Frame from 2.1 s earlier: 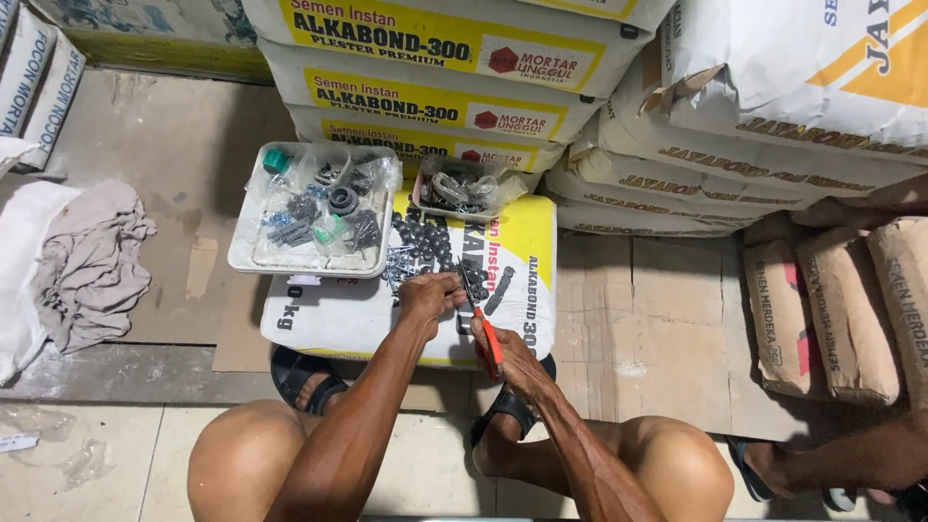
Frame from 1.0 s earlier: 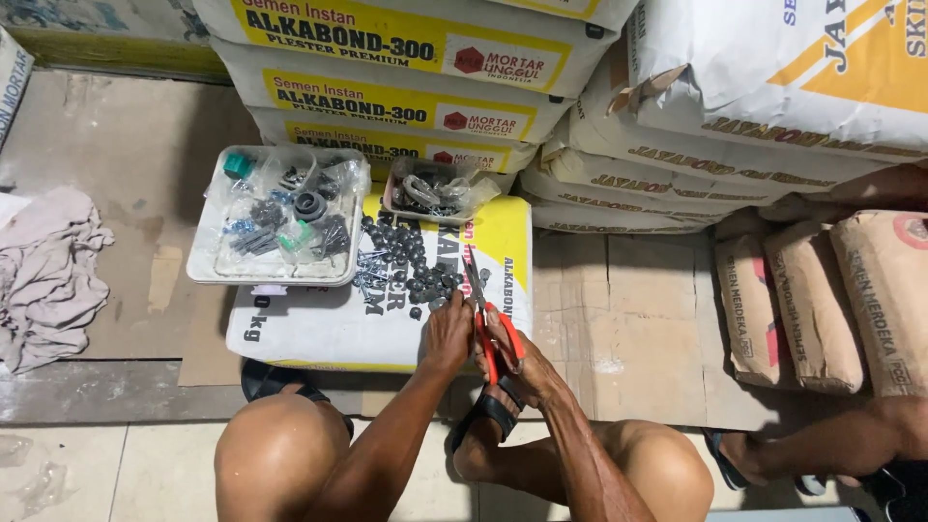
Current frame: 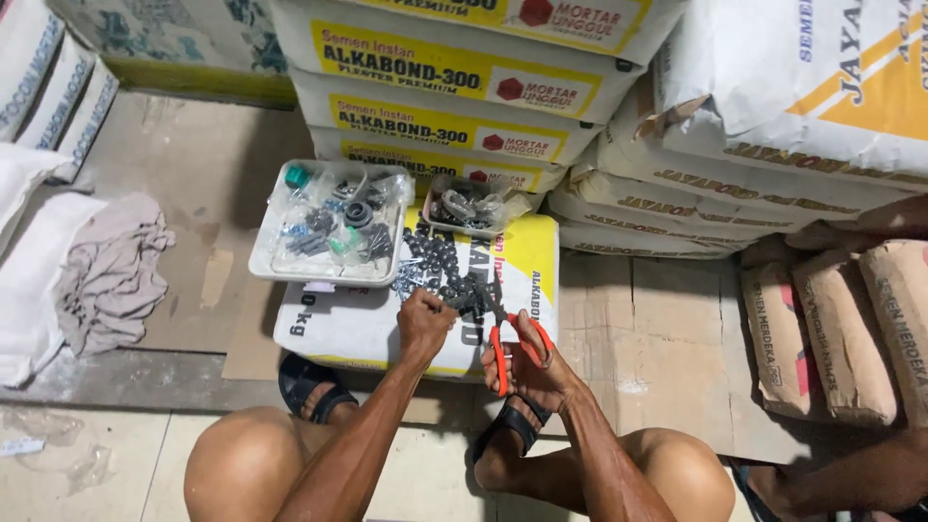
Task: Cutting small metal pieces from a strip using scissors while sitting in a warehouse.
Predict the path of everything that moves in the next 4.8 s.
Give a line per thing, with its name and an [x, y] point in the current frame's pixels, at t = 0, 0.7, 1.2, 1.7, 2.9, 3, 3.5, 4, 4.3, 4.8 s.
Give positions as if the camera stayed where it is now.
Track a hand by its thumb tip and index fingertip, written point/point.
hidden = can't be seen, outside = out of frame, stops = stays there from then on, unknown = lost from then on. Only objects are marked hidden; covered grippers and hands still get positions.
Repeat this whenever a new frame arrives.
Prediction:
orange-handled scissors: [502, 319] [534, 299] [488, 322] stops
black strip of washers: [455, 300] [490, 307] [472, 290] [474, 294] [474, 296] [473, 294] [475, 286] stops
left hand: [446, 313]/[439, 311] [486, 312]/[473, 312] [463, 280]/[458, 287] [472, 295]/[465, 293] stops
right hand: [523, 307]/[483, 359] [500, 320]/[509, 316] [477, 328]/[475, 358] [476, 325]/[475, 363] [475, 338]/[474, 361] [476, 336]/[474, 361] [481, 330]/[479, 358] [475, 335]/[476, 356] [481, 332]/[479, 360] [480, 337]/[482, 364]

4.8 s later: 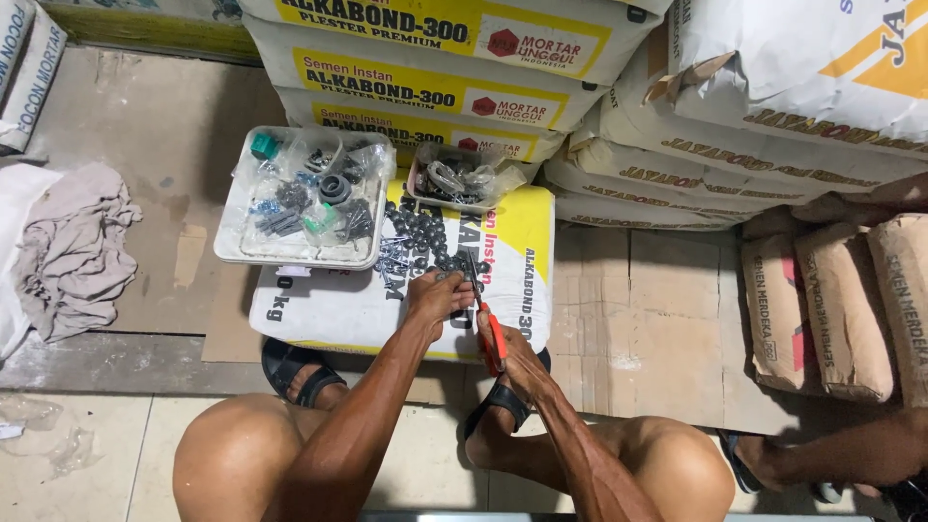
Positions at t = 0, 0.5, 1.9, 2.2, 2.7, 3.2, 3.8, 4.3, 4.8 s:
left hand: [461, 272]/[455, 276] [458, 279]/[453, 279] [462, 283]/[462, 278] [463, 278]/[463, 272] [452, 265]/[449, 266] [459, 276]/[461, 271] [465, 276]/[465, 272] [461, 271]/[460, 266] [436, 287]/[431, 275]
right hand: [469, 323]/[472, 348] [471, 321]/[472, 349] [474, 312]/[474, 354] [474, 314]/[475, 346] [471, 318]/[470, 352] [467, 316]/[470, 355] [478, 319]/[481, 351] [480, 314]/[480, 346] [488, 306]/[482, 343]

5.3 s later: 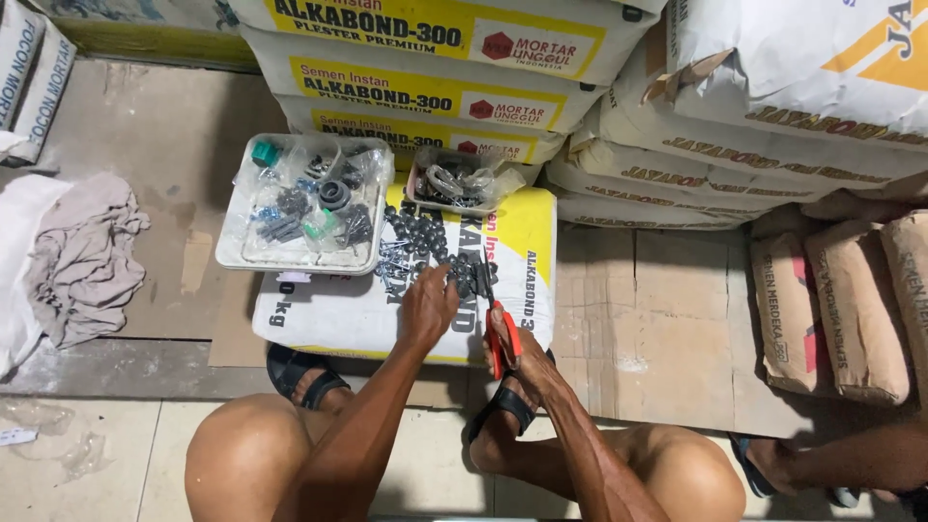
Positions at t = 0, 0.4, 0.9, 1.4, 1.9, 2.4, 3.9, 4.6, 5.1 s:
orange-handled scissors: [494, 306] [500, 306] [501, 306] [505, 306] [517, 300] [531, 280] [480, 308] stops
left hand: [448, 287]/[449, 270] [446, 278]/[455, 254] [455, 278]/[454, 277] [451, 276]/[455, 273] [445, 259]/[445, 257] [466, 280]/[454, 274] [466, 271]/[452, 276] [464, 281]/[458, 283] [458, 270]/[446, 276]
right hand: [488, 310]/[480, 348] [494, 312]/[484, 350] [496, 310]/[487, 348] [496, 311]/[486, 347] [491, 313]/[496, 329] [496, 296]/[504, 291] [469, 315]/[466, 345] stops

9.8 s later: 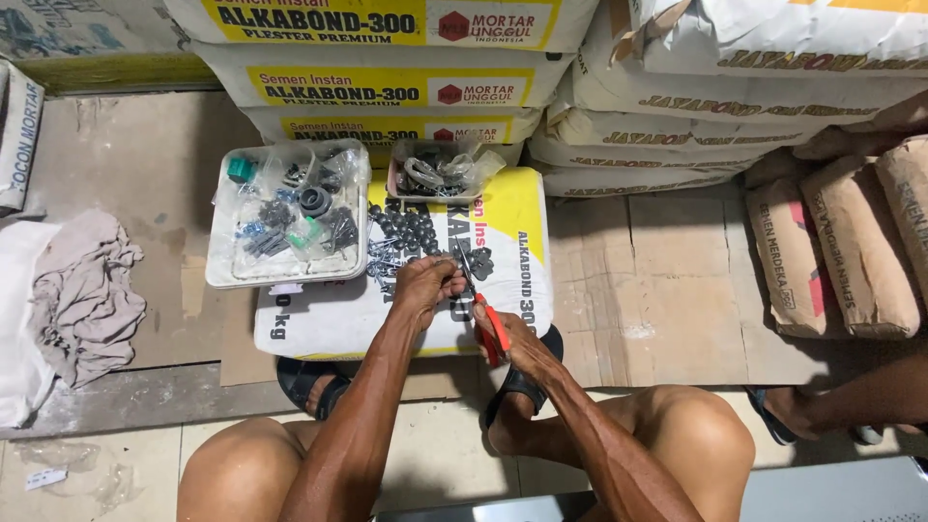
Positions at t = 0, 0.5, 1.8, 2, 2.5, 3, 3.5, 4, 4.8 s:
left hand: [454, 264]/[454, 261] [455, 267]/[454, 264] [449, 260]/[449, 262] [453, 261]/[452, 263] [452, 263]/[453, 266] [455, 267]/[456, 267] [451, 265]/[453, 267] [448, 266]/[443, 268] [436, 267]/[433, 262]
right hand: [472, 308]/[475, 334] [472, 308]/[480, 343] [463, 312]/[471, 342] [462, 313]/[470, 342] [468, 313]/[473, 338] [465, 315]/[473, 347] [459, 323]/[473, 349] [468, 301]/[477, 344] [473, 302]/[474, 336]

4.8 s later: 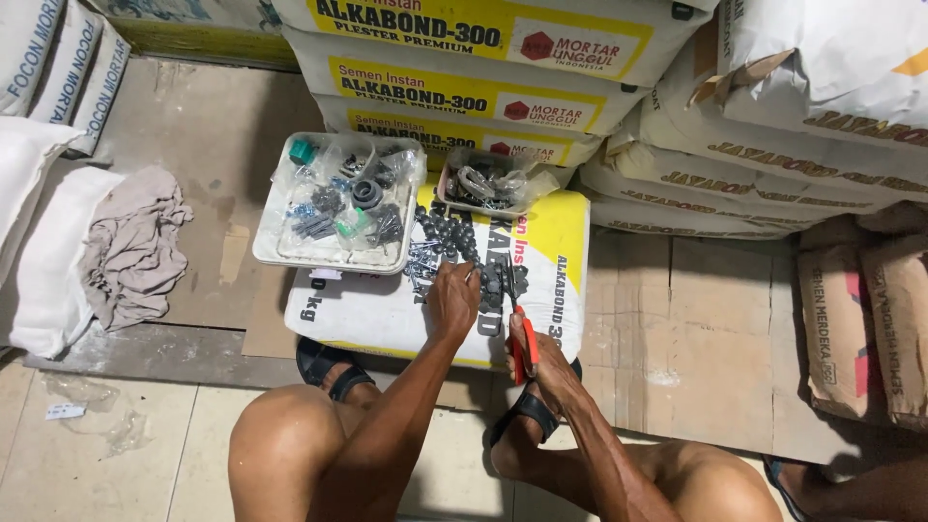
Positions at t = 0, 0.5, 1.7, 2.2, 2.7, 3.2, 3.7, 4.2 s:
black strip of washers: hidden [476, 268] [458, 274] [474, 282] [484, 282] stops
left hand: [474, 274]/[471, 268] [480, 277]/[471, 272] [469, 271]/[454, 269] [479, 282]/[470, 271] [483, 275]/[470, 265] [489, 278]/[478, 274] [491, 282]/[482, 279] [477, 275]/[474, 274]

